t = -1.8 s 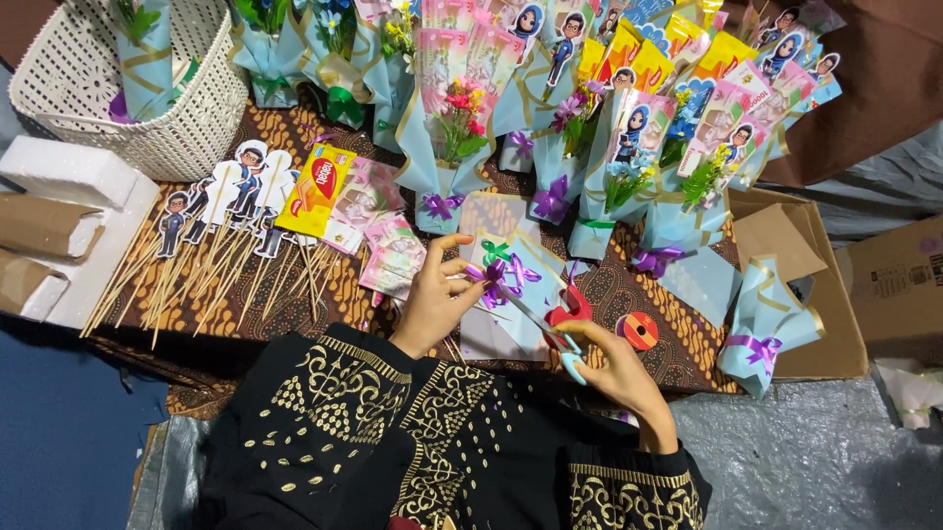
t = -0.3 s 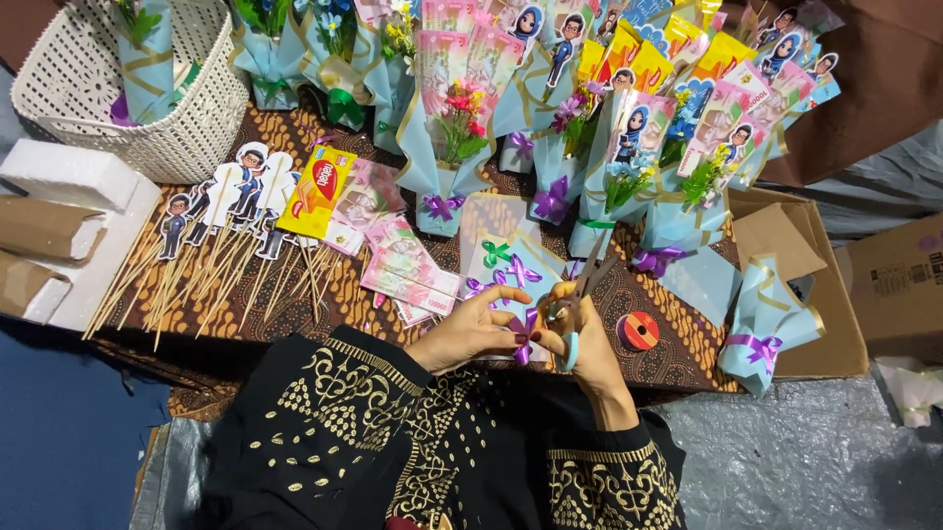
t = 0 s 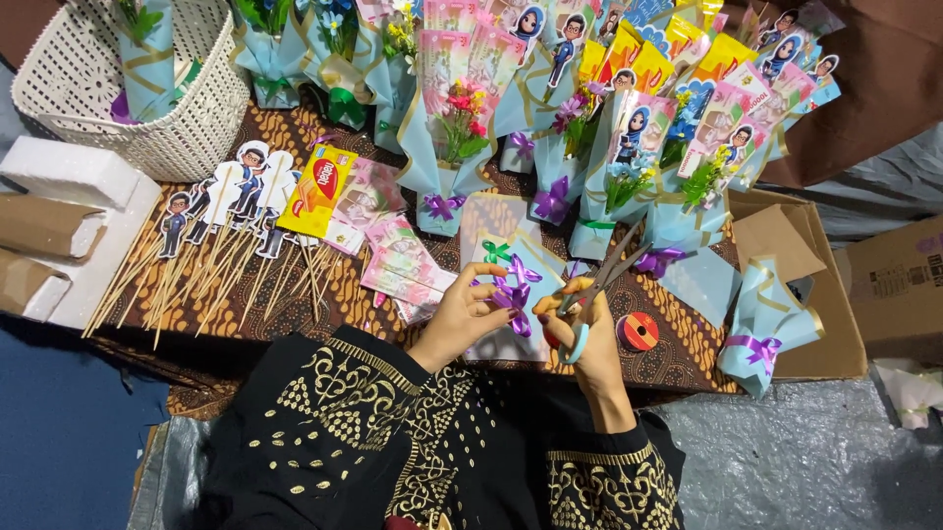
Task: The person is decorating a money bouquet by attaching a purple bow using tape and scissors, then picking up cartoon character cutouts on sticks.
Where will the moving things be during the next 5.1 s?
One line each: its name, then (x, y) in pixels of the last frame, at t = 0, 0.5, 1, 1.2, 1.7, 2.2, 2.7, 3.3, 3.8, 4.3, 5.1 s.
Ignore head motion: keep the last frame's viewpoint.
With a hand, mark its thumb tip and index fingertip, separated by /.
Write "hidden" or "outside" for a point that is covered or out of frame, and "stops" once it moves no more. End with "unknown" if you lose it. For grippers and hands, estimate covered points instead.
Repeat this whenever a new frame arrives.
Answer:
scissors with light blue handles: (594, 291) (570, 295) (572, 291) (557, 302) (542, 310) (536, 314) (568, 323) (514, 345) stops
purple ribbon bow: (513, 305) (514, 302) (509, 298) (512, 300) (507, 325) (510, 334) (485, 282) (464, 261) (468, 268) stops
left hand: (515, 315)/(505, 272) (509, 319)/(503, 277) (505, 311)/(497, 275) (510, 315)/(501, 281) (513, 329)/(507, 326) (507, 337)/(503, 333) (481, 280)/(480, 275) (461, 256)/(458, 264) (468, 262)/(464, 272) stops
right hand: (539, 316)/(567, 290) (522, 315)/(553, 290) (522, 316)/(547, 285) (519, 317)/(546, 288) (519, 332)/(530, 291) (520, 337)/(526, 293) (525, 332)/(546, 296) (502, 370)/(508, 357) (506, 369)/(509, 361) stops

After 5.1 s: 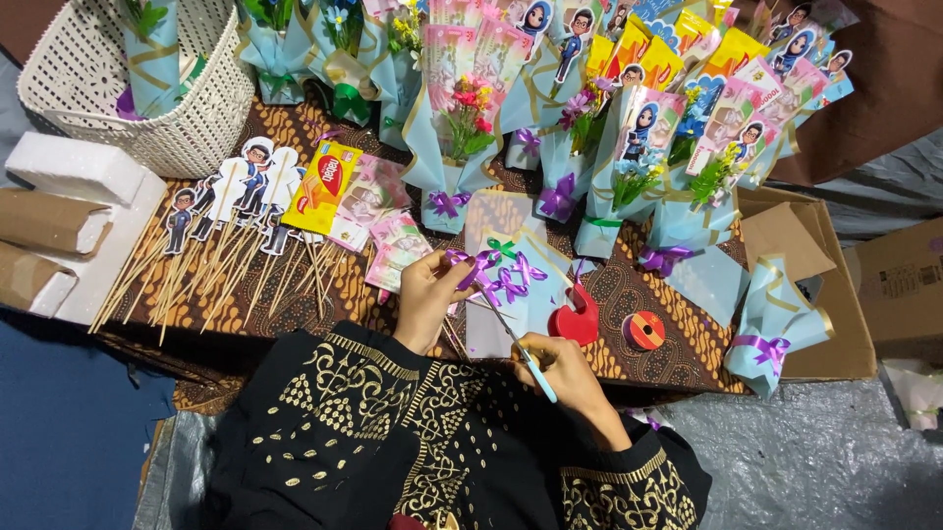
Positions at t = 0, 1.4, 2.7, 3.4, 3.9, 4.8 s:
scissors with light blue handles: (517, 343) (522, 346) (602, 320) stops
purple ribbon bow: (471, 266) (463, 259) (496, 283) (500, 287) (506, 290) (502, 283)
left hand: (476, 261)/(472, 269) (462, 253)/(459, 263) (496, 279)/(496, 273) (499, 282)/(500, 282) (505, 289)/(505, 284) (499, 286)/(495, 281)
right hand: (514, 369)/(516, 363) (523, 375)/(522, 366) (532, 310)/(529, 299) (505, 305)/(504, 298) (504, 308)/(502, 298) (509, 304)/(522, 301)

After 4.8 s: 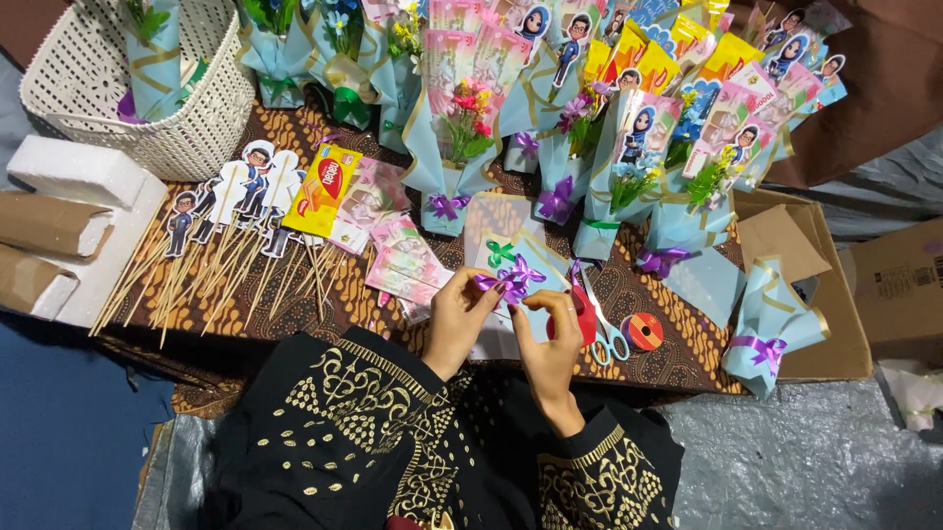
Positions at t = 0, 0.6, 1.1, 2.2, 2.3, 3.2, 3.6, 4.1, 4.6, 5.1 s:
purple ribbon bow: (504, 286) (507, 293) (508, 300) (508, 297) (509, 296) (504, 294) (509, 290) (510, 301) stops
left hand: (500, 288)/(497, 284) (505, 294)/(501, 291) (507, 303)/(508, 309) (503, 301)/(502, 297) (505, 301)/(501, 297) (490, 297)/(497, 293) (497, 293)/(499, 286) (502, 305)/(505, 292) (503, 308)/(506, 303) (500, 302)/(499, 301)
right hand: (510, 307)/(523, 303) (521, 302)/(517, 298) (533, 298)/(520, 298) (509, 307)/(507, 299) (510, 307)/(508, 300) (506, 303)/(505, 296) (514, 299)/(517, 290) (510, 313)/(512, 310) (511, 320)/(513, 321) (513, 317)/(511, 311)

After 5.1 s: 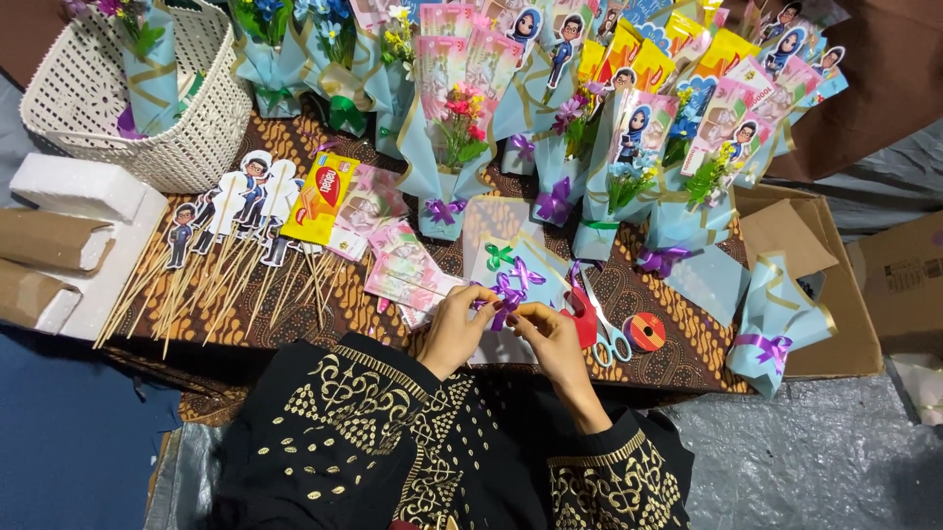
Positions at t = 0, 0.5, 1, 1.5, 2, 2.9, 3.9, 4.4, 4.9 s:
purple ribbon bow: (504, 305) (505, 295) (516, 284) (507, 286) (507, 286) (500, 286) (476, 272) (486, 284) (493, 286)
left hand: (496, 307)/(496, 306) (503, 295)/(505, 275) (486, 289)/(498, 289) (491, 300)/(505, 310) (473, 285)/(490, 293) (487, 295)/(497, 294) (478, 284)/(493, 291) (489, 303)/(492, 275) (508, 311)/(493, 255)
right hand: (510, 322)/(508, 316) (522, 309)/(524, 299) (543, 295)/(545, 285) (534, 298)/(537, 279) (541, 304)/(532, 288) (517, 295)/(518, 271) (481, 311)/(479, 291) (497, 301)/(496, 294) (511, 297)/(511, 295)

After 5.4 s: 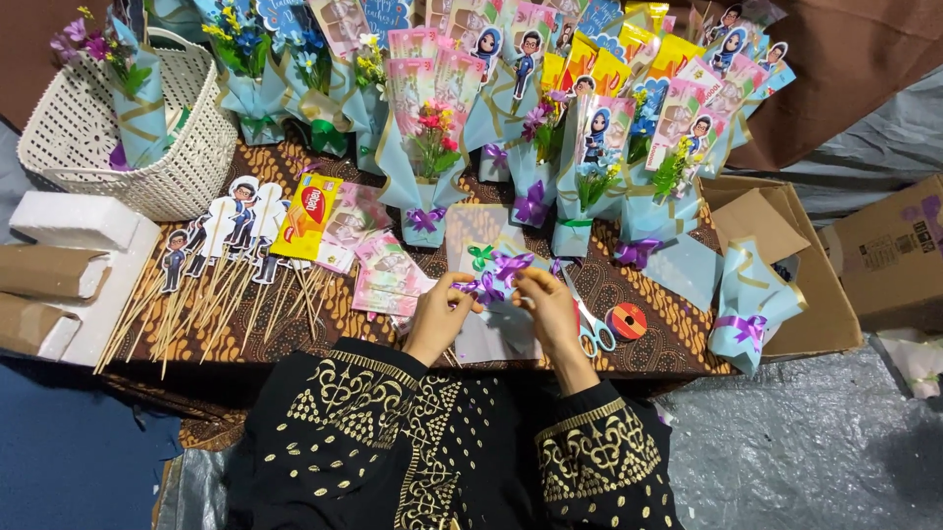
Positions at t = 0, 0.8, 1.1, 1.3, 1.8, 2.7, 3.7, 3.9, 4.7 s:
bunch of cartoon cutouts on sticks: (240, 233) (240, 233) (240, 233) (240, 233) (255, 225) (265, 243) (260, 242) stops
yellow wafer packet: (306, 216) (306, 216) (306, 216) (306, 216) (316, 223) (341, 226) stops
pink banknotes on sticks: (387, 284) (387, 284) (387, 284) (385, 282) (410, 301) stops
left hand: (472, 300)/(476, 282) (447, 296)/(463, 289) (453, 296)/(471, 292) (440, 284)/(451, 278) (294, 256)/(279, 232) (311, 300)/(288, 309) (236, 299)/(239, 304) (226, 301)/(222, 303) (224, 307)/(212, 301)
right hand: (517, 279)/(516, 273) (540, 307)/(536, 303) (535, 301)/(535, 302) (534, 293)/(535, 295) (524, 288)/(523, 287) (518, 293)/(518, 292) (518, 292)/(518, 291) (517, 293)/(517, 292) (526, 300)/(526, 298)

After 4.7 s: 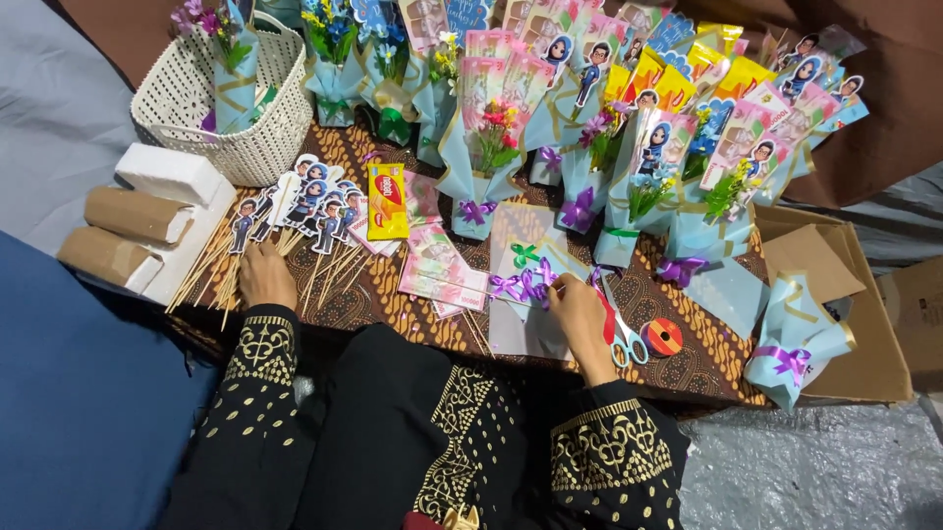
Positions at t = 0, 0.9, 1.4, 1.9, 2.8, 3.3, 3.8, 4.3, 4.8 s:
bunch of cartoon cutouts on sticks: (314, 206) (312, 209) (314, 205) (319, 205) (321, 207) (323, 210) (321, 205) (330, 210) (334, 211)
left hand: (278, 260)/(269, 253) (238, 266)/(225, 254) (247, 242)/(249, 234) (271, 250)/(254, 231) (299, 259)/(299, 241) (330, 265)/(302, 239) (345, 272)/(311, 240) (331, 270)/(312, 262) (323, 277)/(315, 276)
right hand: (553, 293)/(554, 292) (551, 294)/(552, 294) (550, 295)/(551, 295) (550, 294)/(550, 294) (549, 295)/(549, 296) (547, 296)/(548, 296) (414, 298)/(405, 282) (390, 273)/(378, 259) (391, 281)/(382, 264)

